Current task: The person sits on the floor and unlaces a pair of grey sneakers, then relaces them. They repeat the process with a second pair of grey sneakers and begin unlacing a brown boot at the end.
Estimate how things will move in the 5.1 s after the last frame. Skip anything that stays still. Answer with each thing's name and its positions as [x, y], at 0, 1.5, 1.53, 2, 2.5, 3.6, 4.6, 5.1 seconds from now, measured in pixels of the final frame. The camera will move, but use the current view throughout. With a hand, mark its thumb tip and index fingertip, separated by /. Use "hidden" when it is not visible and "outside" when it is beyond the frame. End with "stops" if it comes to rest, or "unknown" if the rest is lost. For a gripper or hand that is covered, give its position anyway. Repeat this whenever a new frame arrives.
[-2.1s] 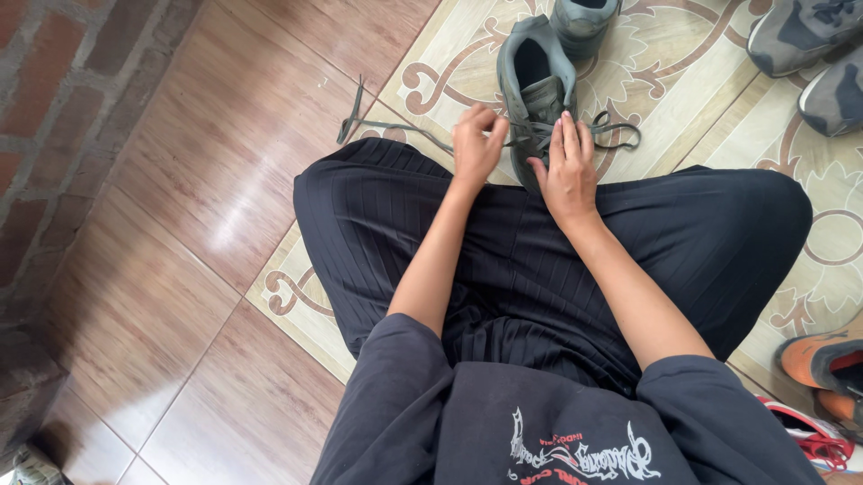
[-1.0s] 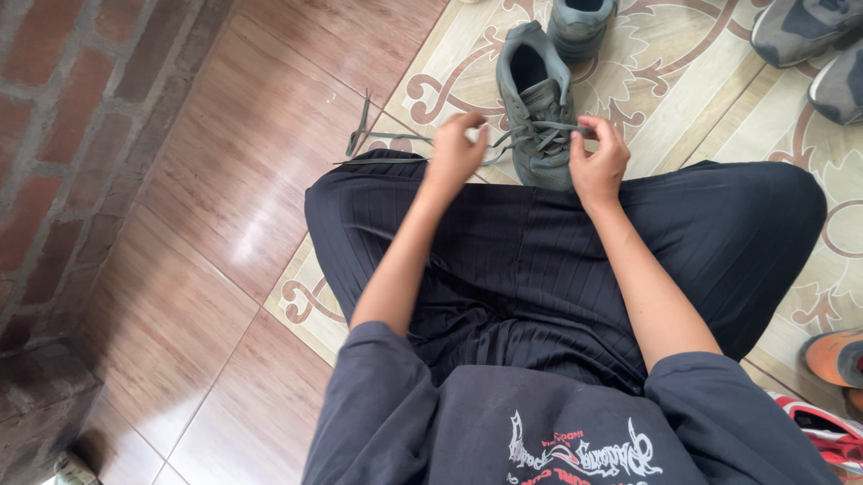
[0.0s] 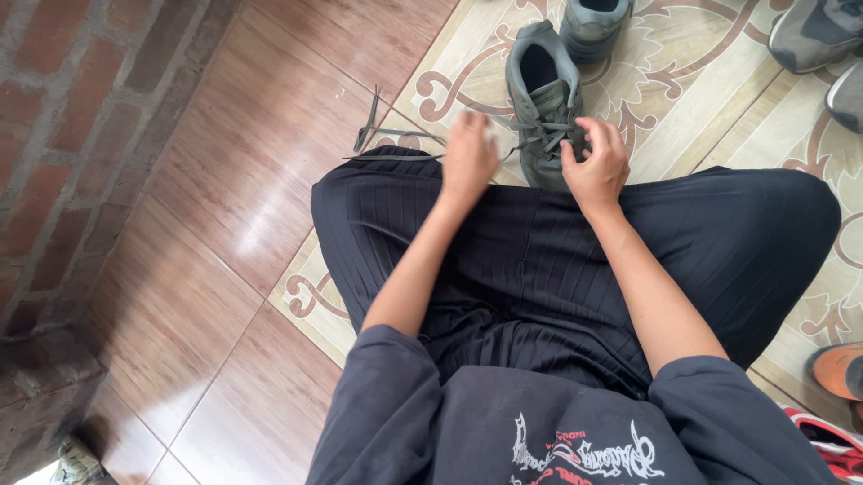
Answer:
grey-green shoelace: [526, 132] [422, 210] [423, 200] [511, 153] [560, 126] [573, 122] [586, 120] [585, 125]
left hand: [493, 141]/[486, 125] [166, 176]/[201, 148] [134, 167]/[164, 139] unknown
right hand: [564, 143]/[577, 123] [587, 117]/[585, 119] [587, 117]/[585, 119] [589, 117]/[590, 118] [584, 119]/[583, 119] [582, 125]/[583, 117] [718, 102]/[711, 102] unknown

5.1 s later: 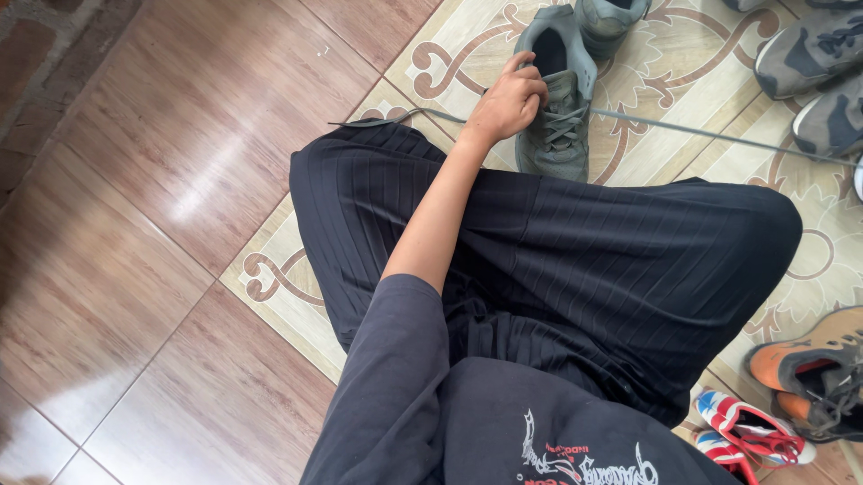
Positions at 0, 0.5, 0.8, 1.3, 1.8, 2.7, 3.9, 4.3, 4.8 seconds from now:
grey-green sneaker: [556, 94] [565, 93] [564, 94] [561, 94] [562, 99] [565, 98] [567, 95] [562, 100] [575, 97]
grey-green shoelace: [592, 113] [594, 118] [595, 122] [593, 123] [587, 129] [578, 137] [551, 107] [560, 128] [581, 125]
left hand: [532, 96]/[540, 103] [530, 119]/[561, 93] [565, 127]/[570, 115] [574, 120]/[573, 120] [548, 86]/[529, 91] [567, 114]/[568, 101] [539, 98]/[535, 107] [543, 102]/[538, 83] [581, 95]/[576, 82]

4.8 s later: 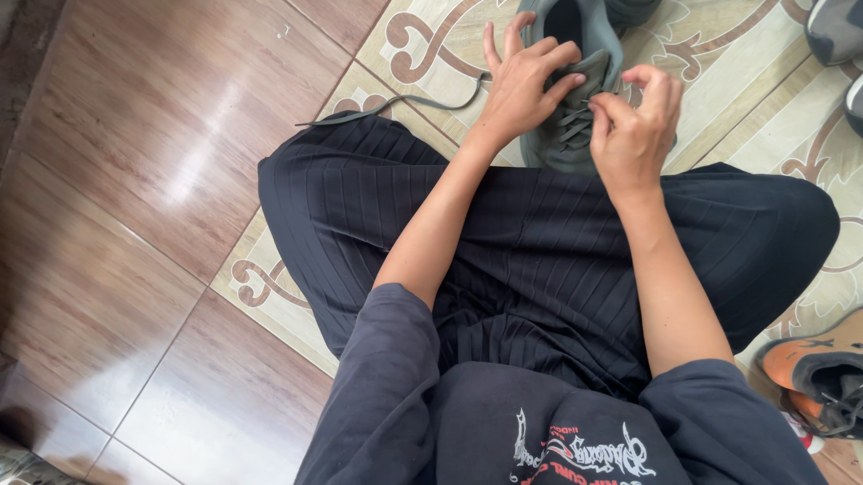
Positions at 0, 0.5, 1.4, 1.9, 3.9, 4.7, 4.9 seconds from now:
grey-green shoelace: [580, 116] [576, 113] [568, 111] [561, 105] [635, 128] [559, 97] [558, 97]
left hand: [580, 78]/[573, 62] [559, 91]/[582, 50] [558, 97]/[580, 51] [557, 97]/[574, 52] [543, 92]/[560, 69] [546, 86]/[556, 67] [545, 84]/[554, 65]
right hand: [594, 110]/[594, 106] [591, 105]/[588, 97] [577, 107]/[581, 99] [565, 108]/[567, 102] [774, 58]/[779, 46] [572, 81]/[569, 80] [568, 84]/[566, 81]

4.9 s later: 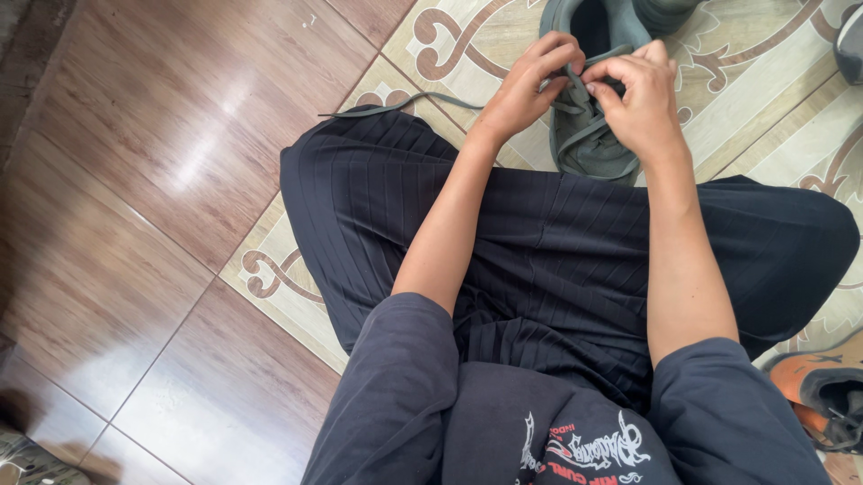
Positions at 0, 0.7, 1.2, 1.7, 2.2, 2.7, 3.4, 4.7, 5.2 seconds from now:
grey-green sneaker: [593, 89] [605, 75] [617, 80] [604, 79] [596, 70] [595, 69] [603, 82] stops
grey-green shoelace: [580, 97] [569, 77] [471, 53] [486, 69] [578, 99] [570, 94] [548, 95] [587, 299] [594, 113]
left hand: [568, 82]/[579, 63] [507, 61]/[496, 66] [72, 37]/[78, 35] [244, 69]/[225, 23] [573, 59]/[554, 66] [561, 70]/[555, 71] [562, 116]/[537, 130] [570, 323]/[566, 296] [581, 113]/[583, 102]
right hand: [591, 84]/[589, 81] [674, 52]/[655, 53] [674, 66]/[672, 66] [629, 92]/[631, 82] [618, 85]/[617, 90] [621, 83]/[627, 89] [644, 78]/[671, 36] [824, 333]/[799, 319] [691, 75]/[684, 57]

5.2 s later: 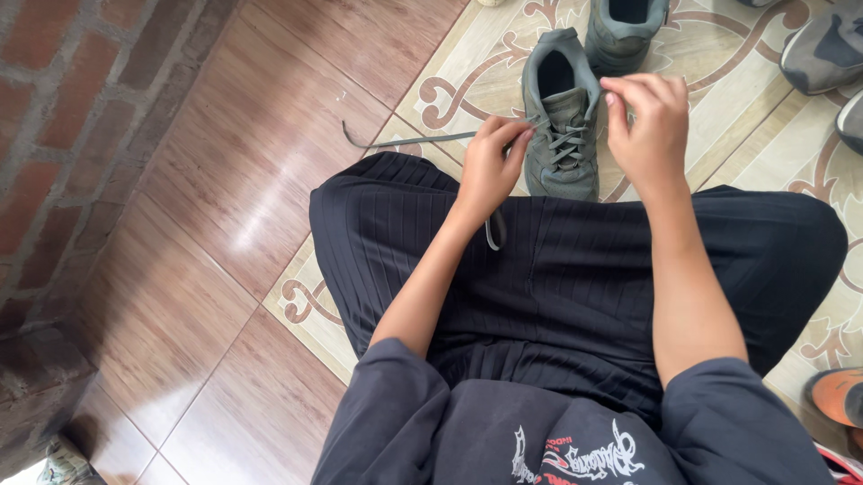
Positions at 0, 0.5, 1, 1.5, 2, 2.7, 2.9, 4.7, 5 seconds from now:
grey-green shoelace: [542, 132] [552, 127] [559, 133] [561, 135] [566, 137] [567, 134] [570, 134] hidden hidden
left hand: [531, 132]/[533, 126] [545, 119]/[547, 112] [557, 128]/[558, 124] [559, 128]/[558, 124] [558, 135]/[557, 131] [557, 131]/[557, 123] [564, 129]/[562, 121] [551, 135]/[548, 102] [542, 138]/[529, 127]
right hand: [608, 96]/[600, 84] [570, 104]/[575, 92] [574, 99]/[580, 94] [574, 99]/[580, 95] [569, 103]/[576, 94] [570, 99]/[578, 89] [581, 103]/[585, 83] unknown

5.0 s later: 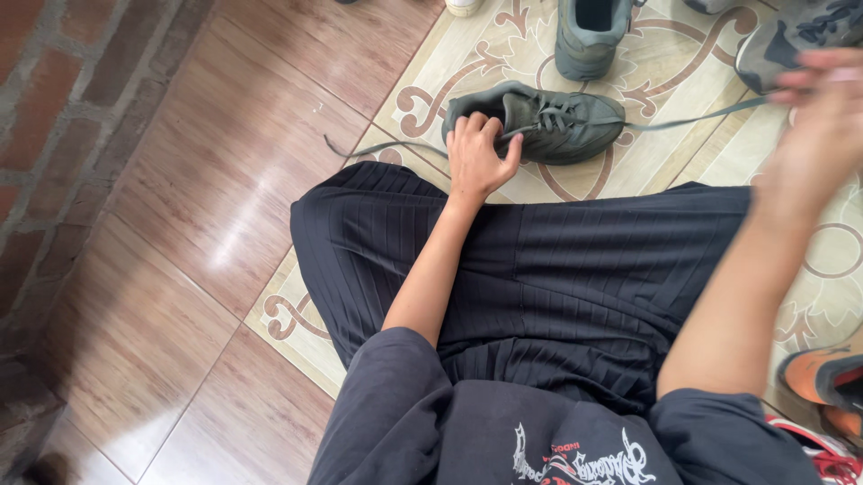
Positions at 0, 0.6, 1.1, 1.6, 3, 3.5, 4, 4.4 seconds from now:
grey-green sneaker: [537, 124] [538, 126] [538, 127] [542, 124] [534, 127] [545, 137] [548, 162] [538, 132]
grey-green shoelace: hidden [539, 108] [532, 101] [534, 107] [541, 114] [567, 129] [599, 148] [559, 156]
left hand: [513, 136]/[500, 125] [522, 82]/[516, 87] [524, 86]/[521, 93] [519, 89]/[523, 92] [514, 94]/[517, 94] [515, 103]/[520, 103] [530, 155]/[511, 147] [534, 156]/[502, 130]

